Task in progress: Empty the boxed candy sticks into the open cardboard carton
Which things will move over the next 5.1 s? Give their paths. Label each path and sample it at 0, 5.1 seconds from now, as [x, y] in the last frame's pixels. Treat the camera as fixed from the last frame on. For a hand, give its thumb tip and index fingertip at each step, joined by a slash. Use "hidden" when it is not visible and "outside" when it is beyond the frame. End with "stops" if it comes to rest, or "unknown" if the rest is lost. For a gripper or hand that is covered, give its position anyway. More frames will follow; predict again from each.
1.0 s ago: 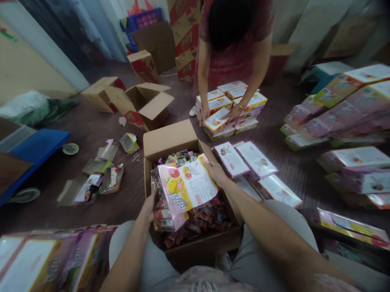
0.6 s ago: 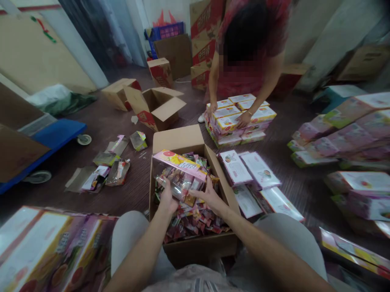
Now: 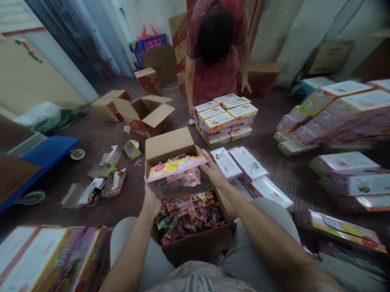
purple passion fruit candy box: [248, 164] [173, 185]
left hand: [146, 175]/[162, 167] [158, 172]/[168, 174]
right hand: [202, 160]/[202, 147] [192, 179]/[194, 186]

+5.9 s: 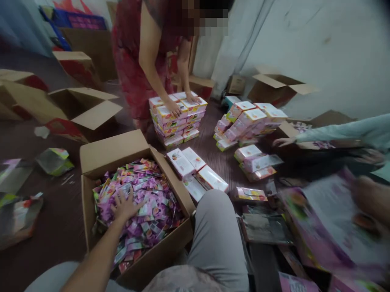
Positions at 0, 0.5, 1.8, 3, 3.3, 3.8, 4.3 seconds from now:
purple passion fruit candy box: [224, 187] [283, 185] hidden hidden hidden hidden hidden
purple passion fruit candy box: [180, 164] [180, 164] [133, 211] [131, 219] [129, 212] [133, 200] [127, 190]
left hand: [146, 200]/[130, 191] [142, 200]/[126, 195] [125, 207]/[129, 199] unknown

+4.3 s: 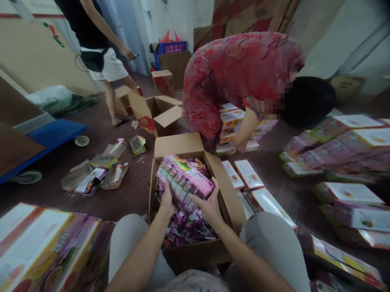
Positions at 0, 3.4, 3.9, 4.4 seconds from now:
purple passion fruit candy box: [185, 182] [200, 177] [292, 193] hidden
left hand: [165, 178]/[174, 177] [200, 199]/[203, 201] unknown
right hand: [194, 194]/[209, 177] [236, 177]/[235, 177] [357, 223]/[374, 222] unknown

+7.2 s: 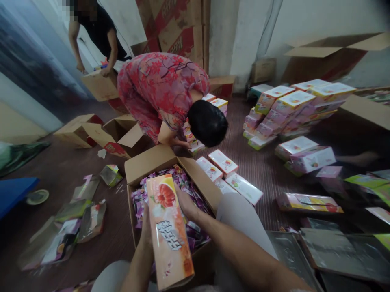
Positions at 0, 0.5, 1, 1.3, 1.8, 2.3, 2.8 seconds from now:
orange grapefruit candy box: hidden [154, 228] [158, 199] [160, 204] [161, 195] [160, 207] [265, 157]

